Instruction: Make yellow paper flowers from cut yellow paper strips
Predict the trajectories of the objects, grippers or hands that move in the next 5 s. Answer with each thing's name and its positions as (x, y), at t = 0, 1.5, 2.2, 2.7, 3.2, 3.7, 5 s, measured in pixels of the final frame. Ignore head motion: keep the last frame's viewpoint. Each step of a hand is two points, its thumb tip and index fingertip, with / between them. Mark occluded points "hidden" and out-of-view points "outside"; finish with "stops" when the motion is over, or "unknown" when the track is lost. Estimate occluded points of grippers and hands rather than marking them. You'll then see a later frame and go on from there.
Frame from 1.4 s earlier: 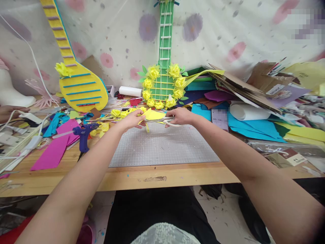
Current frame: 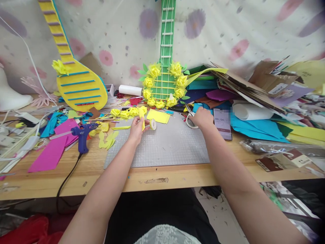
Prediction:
folded yellow paper flower: (143, 120) (144, 124) (145, 124) (149, 124) stops
left hand: (145, 115)/(143, 119) (144, 118)/(145, 122) (146, 120)/(145, 121) (149, 121)/(148, 122) (151, 122)/(149, 121) (148, 120)/(147, 124) (149, 128)/(146, 119)
right hand: (188, 117)/(197, 111) (169, 114)/(170, 110) (153, 120)/(154, 118) (150, 122)/(154, 118) (150, 125)/(154, 119) (151, 124)/(155, 119) (153, 123)/(151, 119)

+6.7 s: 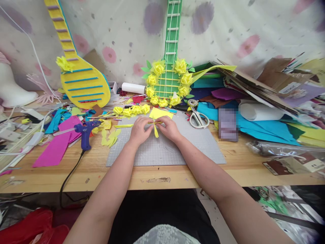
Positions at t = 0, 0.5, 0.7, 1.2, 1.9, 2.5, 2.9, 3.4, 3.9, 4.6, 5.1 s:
left hand: (153, 125)/(153, 123) (158, 132)/(156, 121) (156, 130)/(156, 121) (157, 131)/(155, 121) (152, 127)/(154, 123) stops
right hand: (157, 124)/(155, 123) (159, 123)/(157, 122) (159, 123)/(156, 122) (158, 123)/(156, 122) (156, 126)/(155, 124) (156, 129)/(154, 124) stops

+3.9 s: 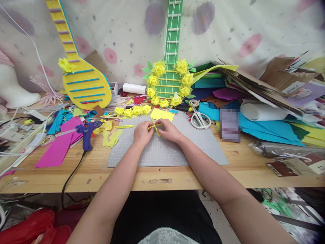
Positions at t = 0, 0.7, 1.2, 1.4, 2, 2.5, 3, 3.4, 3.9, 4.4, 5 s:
thin wooden stick: hidden hidden hidden hidden hidden hidden hidden (172, 112) (170, 116) (157, 124) (155, 123)
left hand: (152, 128)/(153, 127) (154, 129)/(155, 127) (154, 129)/(155, 129) (155, 130)/(155, 128) (151, 129)/(151, 127) (150, 128)/(150, 127) (146, 125)/(147, 123) (140, 124)/(141, 113) (156, 134)/(152, 125) (151, 129)/(150, 121) (154, 128)/(154, 124)
right hand: (158, 130)/(155, 125) (157, 128)/(156, 126) (158, 129)/(158, 128) (158, 129)/(158, 129) (164, 126)/(162, 126) (164, 124)/(163, 124) (179, 114)/(175, 112) (179, 116)/(176, 111) (170, 116)/(170, 120) (157, 126)/(155, 124) (157, 125)/(157, 125)

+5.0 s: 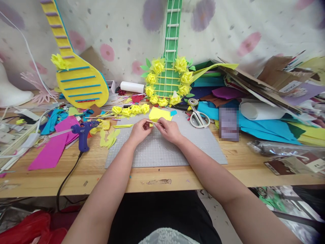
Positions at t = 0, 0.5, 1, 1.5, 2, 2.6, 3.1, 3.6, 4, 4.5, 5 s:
thin wooden stick: (153, 123) (155, 126) (155, 125) (155, 122) (158, 121) (160, 120) (159, 121) (157, 123) (159, 122) stops

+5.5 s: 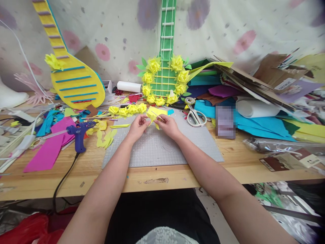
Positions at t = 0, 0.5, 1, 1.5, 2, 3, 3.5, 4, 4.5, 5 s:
folded yellow paper flower: (153, 119) (149, 120) (149, 120) (147, 117) (151, 115) (151, 115) (148, 114) (147, 116) (150, 118) (146, 117)
thin wooden stick: (159, 119) (151, 123) (149, 124) (151, 121) (153, 120) (152, 121) (151, 121) (151, 123) stops
left hand: (151, 121)/(148, 119) (149, 116)/(146, 123) (153, 120)/(152, 122) (149, 118)/(147, 117) (149, 118)/(150, 116) (148, 120)/(147, 117) (146, 119)/(143, 116) (146, 119)/(142, 117) (147, 120)/(145, 118) (144, 119)/(141, 118)

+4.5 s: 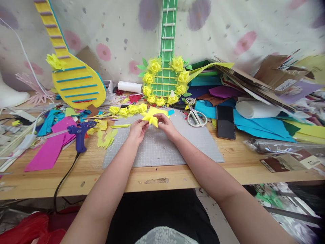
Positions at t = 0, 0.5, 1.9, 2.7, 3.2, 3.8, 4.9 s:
thin wooden stick: (152, 124) (152, 125) (151, 125) (156, 127) (157, 125) (158, 125) hidden
left hand: (148, 120)/(145, 118) (145, 119)/(141, 118) (144, 117)/(141, 118) (148, 121)/(148, 119) (150, 121)/(147, 120) (150, 121)/(145, 121) (152, 122)/(152, 120)
right hand: (156, 124)/(154, 117) (150, 125)/(156, 120) (151, 124)/(154, 127) (156, 121)/(157, 117) (153, 120)/(159, 116) stops

